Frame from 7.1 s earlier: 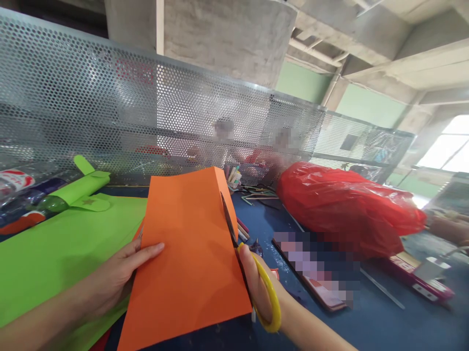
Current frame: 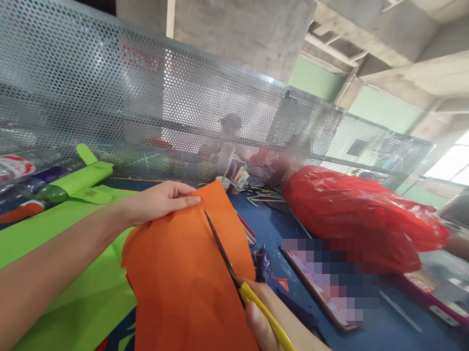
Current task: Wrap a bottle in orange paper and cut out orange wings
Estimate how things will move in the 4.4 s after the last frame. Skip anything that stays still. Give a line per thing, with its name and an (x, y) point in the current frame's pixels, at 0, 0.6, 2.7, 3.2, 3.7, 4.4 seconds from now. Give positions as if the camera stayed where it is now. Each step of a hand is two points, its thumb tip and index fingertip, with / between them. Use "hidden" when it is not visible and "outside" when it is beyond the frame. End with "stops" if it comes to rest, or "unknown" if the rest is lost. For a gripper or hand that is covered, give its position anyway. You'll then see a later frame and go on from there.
orange paper sheet: (186, 273) (186, 274) (177, 277) (171, 282) stops
left hand: (203, 200)/(211, 205) (203, 197)/(207, 206) (209, 200)/(219, 198) (209, 205)/(225, 203) stops

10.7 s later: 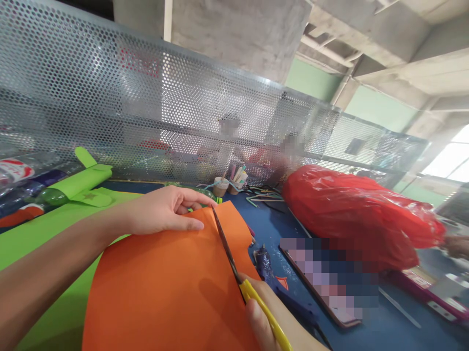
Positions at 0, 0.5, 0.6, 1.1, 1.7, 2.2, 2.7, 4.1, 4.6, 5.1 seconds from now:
orange paper sheet: (170, 289) (170, 290) (166, 291) (158, 290) (160, 290) (155, 292) (146, 297) (143, 298) stops
yellow and red scissors: (242, 284) (243, 285) (243, 286) (243, 289) (243, 289) (237, 293) (236, 299) (239, 301) (238, 300) hidden
left hand: (207, 226)/(222, 206) (207, 228)/(219, 206) (207, 230)/(221, 208) (206, 232)/(222, 201) (205, 232)/(220, 200) (203, 245)/(222, 207) (202, 257)/(227, 218) (204, 263)/(230, 214) (200, 262)/(231, 203) (194, 271)/(231, 220)
right hand: (247, 301)/(218, 300) (244, 306)/(225, 308) (243, 307)/(227, 309) (243, 309)/(224, 311) (245, 310)/(229, 316) (244, 328)/(219, 314) (239, 339)/(214, 308) (221, 329)/(213, 303) (238, 332)/(229, 331) unknown

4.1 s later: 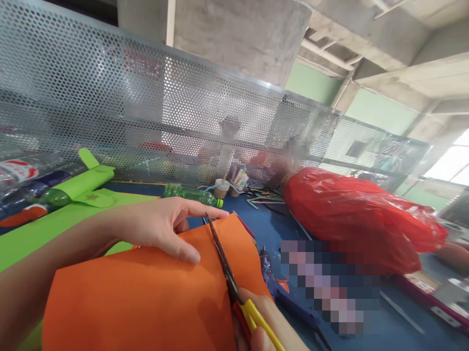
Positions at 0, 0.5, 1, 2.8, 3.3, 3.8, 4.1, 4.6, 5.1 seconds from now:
orange paper sheet: (145, 298) (143, 298) (143, 299) (148, 302) (149, 301) (140, 311) (131, 306) (132, 301) (118, 306)
yellow and red scissors: (240, 303) (239, 302) hidden hidden (239, 303) (242, 273) (249, 255) (232, 248) (210, 233)
orange paper strip: hidden hidden hidden hidden hidden (213, 249) (191, 242) (184, 238) (184, 238)
left hand: (205, 264)/(231, 216) (201, 263)/(232, 205) (196, 272)/(232, 222) (192, 289)/(233, 226) (196, 284)/(235, 226) (169, 252)/(196, 224) (147, 228)/(167, 214) (145, 224)/(165, 200) (142, 222)/(164, 197)
right hand: (222, 332)/(214, 305) (239, 333)/(230, 334) unknown

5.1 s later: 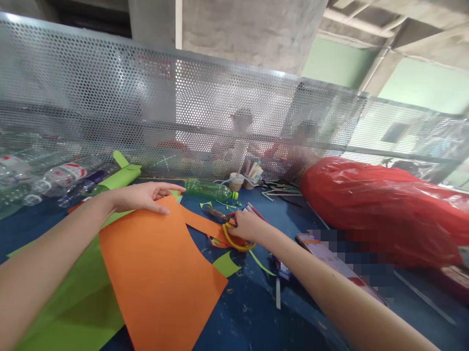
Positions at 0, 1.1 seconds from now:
orange paper sheet: (160, 273) (219, 249)
left hand: (172, 211)/(187, 190) (195, 184)/(195, 178)
right hand: (231, 227)/(231, 221) (239, 233)/(238, 238)

